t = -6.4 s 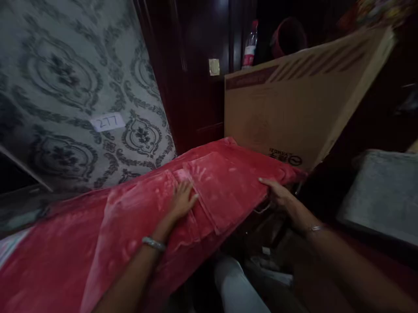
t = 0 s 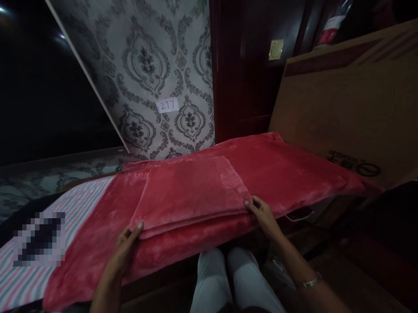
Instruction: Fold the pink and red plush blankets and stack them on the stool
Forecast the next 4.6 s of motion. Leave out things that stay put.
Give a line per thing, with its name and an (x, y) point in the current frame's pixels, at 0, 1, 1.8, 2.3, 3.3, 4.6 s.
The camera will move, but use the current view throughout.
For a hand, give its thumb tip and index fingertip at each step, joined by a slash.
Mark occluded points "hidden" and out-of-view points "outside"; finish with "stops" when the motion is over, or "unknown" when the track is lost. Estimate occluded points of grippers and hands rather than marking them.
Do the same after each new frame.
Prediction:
left hand: (146, 221)/(146, 223) (136, 199)/(133, 192) (180, 176)/(173, 170) (166, 183)/(160, 177) (166, 209)/(164, 198) (146, 242)/(152, 221)
right hand: (244, 201)/(245, 204) (246, 181)/(239, 170) (204, 170)/(207, 164) (206, 170)/(208, 164) (221, 195)/(217, 184) (245, 215)/(231, 197)

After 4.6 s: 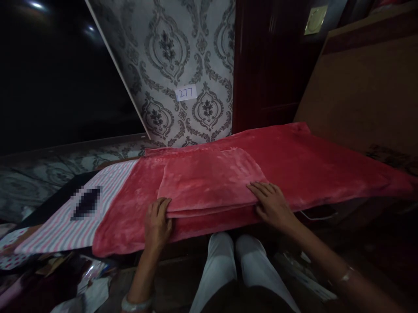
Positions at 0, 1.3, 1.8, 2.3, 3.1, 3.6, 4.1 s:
folded pink plush blanket: (209, 179) (177, 136) (208, 132) (206, 137) (216, 174) (214, 174) (213, 177)
left hand: (166, 215)/(170, 198) (224, 193)/(195, 177) (168, 176)/(164, 154) (157, 103)/(162, 95) (175, 192)/(171, 184) (170, 187)/(168, 186) unknown
right hand: (258, 202)/(246, 183) (171, 113)/(173, 101) unknown

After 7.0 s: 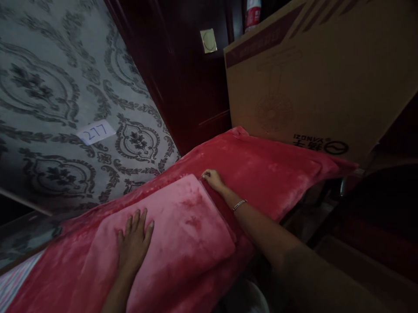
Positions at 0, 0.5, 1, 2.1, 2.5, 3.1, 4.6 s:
left hand: (147, 225)/(145, 212) (198, 174)/(192, 176) (198, 184)/(198, 185) (195, 183)/(198, 187) (195, 183)/(198, 186) (196, 176)/(193, 177) (205, 200)/(201, 188)
right hand: (203, 177)/(201, 178) (202, 175)/(201, 177) (199, 175)/(199, 178) (197, 175)/(202, 178) (217, 162)/(224, 165) (222, 158)/(224, 157) unknown

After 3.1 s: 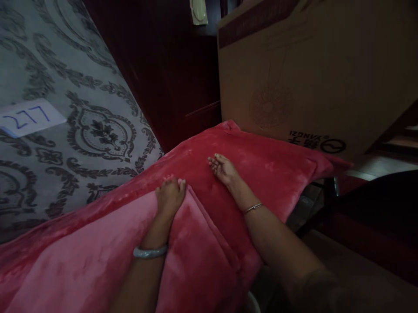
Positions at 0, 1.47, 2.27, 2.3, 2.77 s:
folded pink plush blanket: (127, 250) (127, 250) (127, 250) (127, 250) (142, 254)
left hand: (182, 180)/(179, 180) (195, 212)/(189, 194) outside outside outside

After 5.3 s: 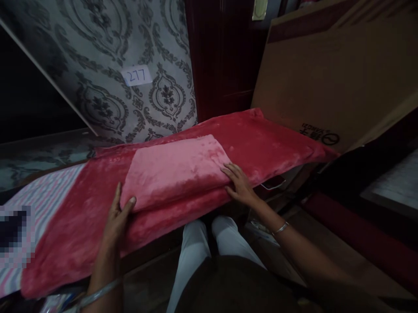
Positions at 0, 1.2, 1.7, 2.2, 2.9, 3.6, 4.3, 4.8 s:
folded pink plush blanket: (176, 171) (171, 186) (183, 196) (183, 192) (179, 176) (184, 184) stops
right hand: (225, 186)/(220, 169) (222, 108)/(216, 99) (215, 143)/(212, 151) (209, 143)/(211, 147) (236, 168)/(235, 164) (191, 167)/(189, 156) (195, 171)/(193, 160) (189, 143)/(193, 139)

